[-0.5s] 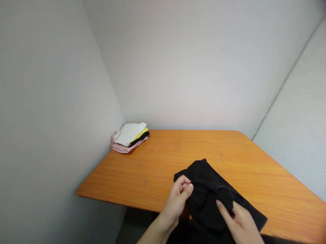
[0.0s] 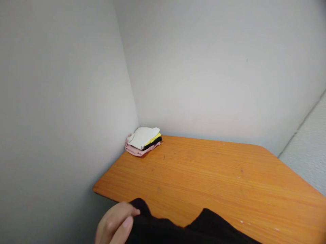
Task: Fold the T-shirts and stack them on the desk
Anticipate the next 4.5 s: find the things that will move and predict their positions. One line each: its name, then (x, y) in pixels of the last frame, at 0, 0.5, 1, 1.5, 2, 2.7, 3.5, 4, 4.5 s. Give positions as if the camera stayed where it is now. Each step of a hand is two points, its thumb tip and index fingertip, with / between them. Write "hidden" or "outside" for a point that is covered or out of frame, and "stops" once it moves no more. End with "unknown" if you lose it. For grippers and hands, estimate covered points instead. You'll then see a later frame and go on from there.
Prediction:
black T-shirt with white logo: (227, 198) (214, 181) (204, 180) (204, 180) (204, 180) (204, 180) (200, 187) (208, 192) (193, 176)

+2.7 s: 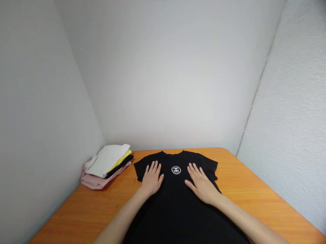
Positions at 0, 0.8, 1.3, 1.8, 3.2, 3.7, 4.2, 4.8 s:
black T-shirt with white logo: (177, 202) (177, 209) (186, 213) (165, 204) (172, 201) (167, 202) (168, 198) (174, 200)
right hand: (186, 181)/(187, 167) (213, 159)/(215, 161) (219, 159)/(221, 163) (176, 141)/(176, 139) (157, 174)/(162, 162) (152, 180)/(158, 166) (152, 182)/(156, 171) (144, 211)/(150, 188)

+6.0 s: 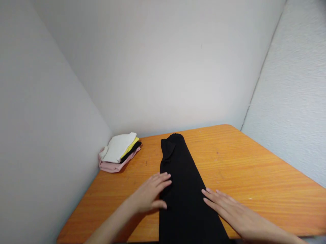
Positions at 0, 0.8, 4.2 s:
black T-shirt with white logo: (184, 187) (189, 186) (289, 188)
white T-shirt: (119, 146) (119, 146) (173, 194)
left hand: (168, 206)/(173, 182) (164, 168)/(162, 172) (143, 206)/(147, 202)
right hand: (224, 232)/(206, 203) (213, 169)/(208, 169) (203, 192)/(196, 176)

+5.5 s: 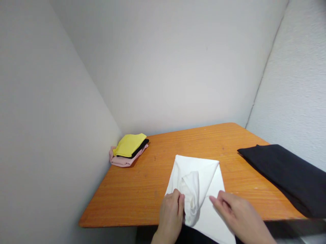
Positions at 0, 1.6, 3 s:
white T-shirt: (198, 193) hidden (193, 169)

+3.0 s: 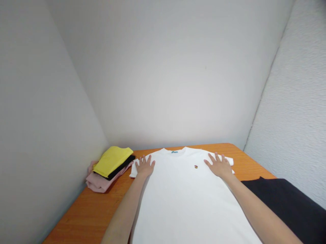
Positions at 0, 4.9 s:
right hand: (206, 163)/(210, 155) (153, 179)/(160, 163)

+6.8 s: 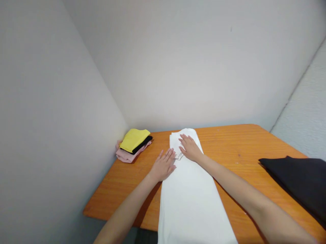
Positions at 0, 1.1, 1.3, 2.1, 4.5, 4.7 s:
white T-shirt: (188, 186) (196, 202) (197, 205) (205, 185) (279, 180) (279, 180)
yellow T-shirt: (134, 139) (134, 139) (134, 139) (134, 139) (188, 191) (195, 195)

